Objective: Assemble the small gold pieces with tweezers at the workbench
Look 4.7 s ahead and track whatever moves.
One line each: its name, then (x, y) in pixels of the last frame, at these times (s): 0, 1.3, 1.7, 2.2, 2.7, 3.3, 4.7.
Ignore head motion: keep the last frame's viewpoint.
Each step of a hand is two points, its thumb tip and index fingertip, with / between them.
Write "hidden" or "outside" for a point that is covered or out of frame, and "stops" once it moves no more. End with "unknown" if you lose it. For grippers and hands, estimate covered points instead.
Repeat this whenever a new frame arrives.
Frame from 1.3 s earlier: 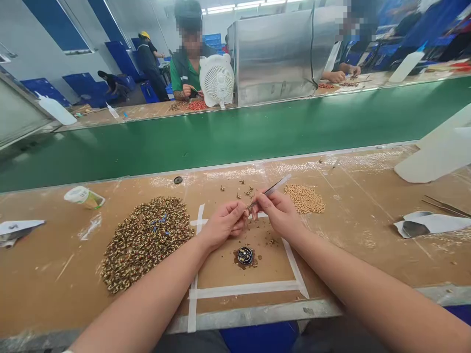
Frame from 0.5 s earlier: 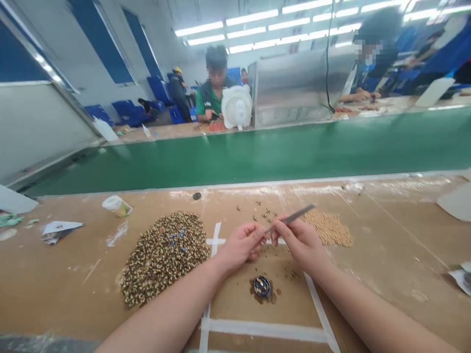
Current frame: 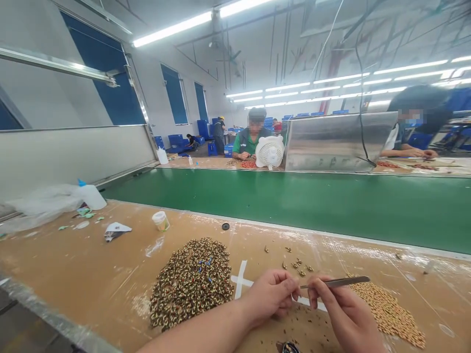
metal tweezers: (335, 283) (310, 324) (308, 331) (331, 275) (328, 272) (331, 268) (327, 269)
small gold piece: (299, 287) (304, 277) (296, 268) (300, 276) (301, 278) (304, 282) (306, 290)
left hand: (300, 276)/(292, 291) (295, 267)/(293, 268) (293, 267)/(294, 264) (300, 275)/(299, 272) (302, 280)/(298, 275) (303, 284)/(306, 280) (309, 295)/(302, 277)
right hand: (313, 281)/(313, 301) (293, 340)/outside (293, 347)/outside (323, 271)/(324, 288) (319, 262)/(320, 272) (324, 262)/(327, 271) (311, 269)/(311, 285)

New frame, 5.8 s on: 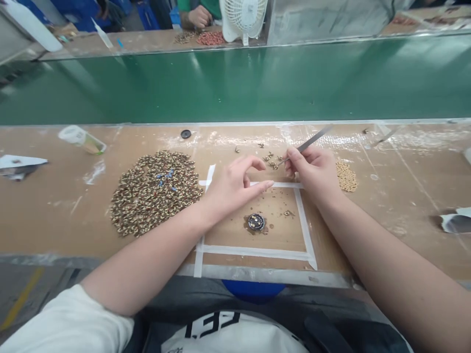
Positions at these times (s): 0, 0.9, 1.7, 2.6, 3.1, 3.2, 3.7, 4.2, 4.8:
metal tweezers: (305, 145) (329, 134) (323, 138) (322, 138) (323, 136) (318, 143) (313, 153) (315, 161) (314, 166)
left hand: (268, 183)/(260, 171) (201, 162)/(199, 164) (254, 181)/(252, 182) (258, 168)/(266, 175) unknown
right hand: (286, 148)/(283, 162) (314, 138)/(311, 153) (311, 145)/(315, 159) (311, 145)/(312, 158) (304, 140)/(300, 156) (300, 145)/(292, 159) (288, 157)/(281, 165) (285, 164)/(279, 170) (284, 165)/(277, 172)

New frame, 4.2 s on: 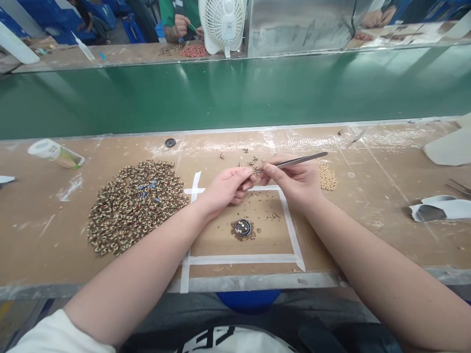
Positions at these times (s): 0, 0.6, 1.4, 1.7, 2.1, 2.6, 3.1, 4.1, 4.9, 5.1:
metal tweezers: (291, 163) (291, 168) (291, 156) (320, 128) (306, 138) (305, 140) (305, 138) (294, 154) (293, 158) (294, 159)
left hand: (253, 168)/(250, 183) (253, 166)/(250, 183) (249, 164)/(257, 171) (250, 168)/(259, 165) (249, 167)/(255, 171) (252, 169)/(256, 176) stops
right hand: (264, 167)/(260, 173) (263, 168)/(258, 176) (272, 157)/(265, 167) (302, 130)/(299, 140) (297, 142)/(300, 153) (293, 142)/(298, 153) (293, 141)/(297, 151) (276, 156)/(268, 160) (271, 160)/(264, 167) (271, 161)/(264, 168)

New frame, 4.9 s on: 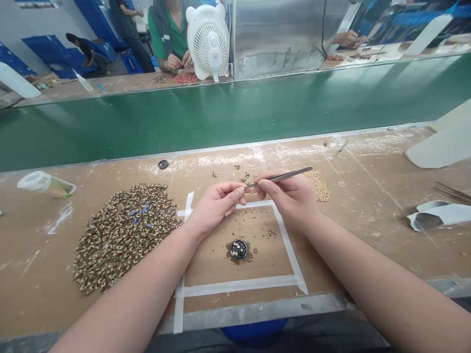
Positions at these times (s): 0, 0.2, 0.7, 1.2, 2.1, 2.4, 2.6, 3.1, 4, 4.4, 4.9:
metal tweezers: (280, 177) (281, 179) (288, 177) (253, 235) (275, 172) (273, 172) (273, 173) (272, 173) (282, 165) (278, 166) (279, 163)
left hand: (247, 188)/(246, 197) (246, 187)/(247, 194) (245, 187)/(252, 188) (241, 197)/(245, 194) (251, 195)/(253, 193) (251, 194)/(251, 186) (251, 195)/(250, 185) (250, 194)/(245, 185) (251, 199)/(243, 186) (167, 190)/(171, 188) (161, 192)/(164, 191)
right hand: (260, 181)/(254, 186) (259, 182)/(254, 188) (268, 183)/(261, 194) (240, 255)/(245, 259) (268, 165)/(266, 181) (263, 169)/(261, 181) (263, 169)/(261, 181) (261, 170)/(259, 183) (269, 163)/(265, 173) (265, 162)/(268, 174) (269, 161)/(270, 174)

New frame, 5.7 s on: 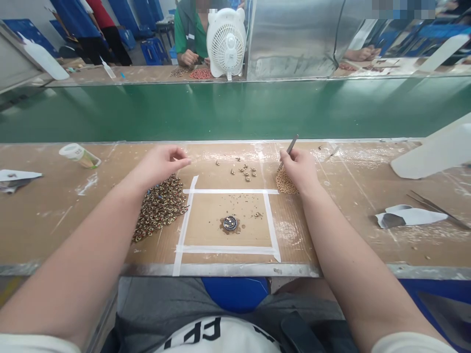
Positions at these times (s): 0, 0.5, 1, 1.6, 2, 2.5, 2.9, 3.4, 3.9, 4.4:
metal tweezers: (288, 153) (287, 148) (267, 163) (277, 163) (279, 165) (281, 173) (279, 162) (246, 198) (242, 205) (261, 166)
small gold piece: hidden (237, 172) (241, 176) (245, 175) (245, 177) (246, 179) (245, 177) (236, 168) (243, 172) (242, 172)
left hand: (192, 163)/(187, 165) (238, 172)/(239, 171) (242, 175)/(243, 186) (245, 174)/(248, 183) (246, 177)/(249, 183) (245, 179)/(247, 185) (245, 177)/(250, 177) (236, 168)/(243, 163) (244, 170)/(240, 175) (242, 171)/(246, 169)
right hand: (282, 152)/(286, 165) (277, 147)/(274, 159) (257, 165)/(251, 172) (264, 161)/(257, 170) (263, 164)/(257, 173) (259, 175)/(255, 177) (268, 159)/(259, 170) (233, 209)/(237, 214) (231, 217)/(234, 223) (258, 162)/(256, 174)

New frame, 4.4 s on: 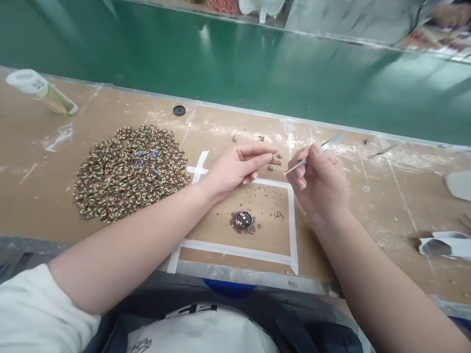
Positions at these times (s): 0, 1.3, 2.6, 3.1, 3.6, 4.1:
metal tweezers: (312, 154) (307, 152) (323, 146) (321, 146) (317, 148) (316, 149)
small gold piece: (274, 156) (269, 163) (274, 164) stops
left hand: (276, 156)/(278, 153) (270, 162)/(272, 161) (274, 167)/(271, 159) (274, 168)/(267, 156) (274, 168)/(262, 158) (275, 170)/(258, 161)
right hand: (311, 146)/(298, 164) (312, 137)/(304, 151) (314, 137)/(295, 155) (309, 138)/(292, 157) stops

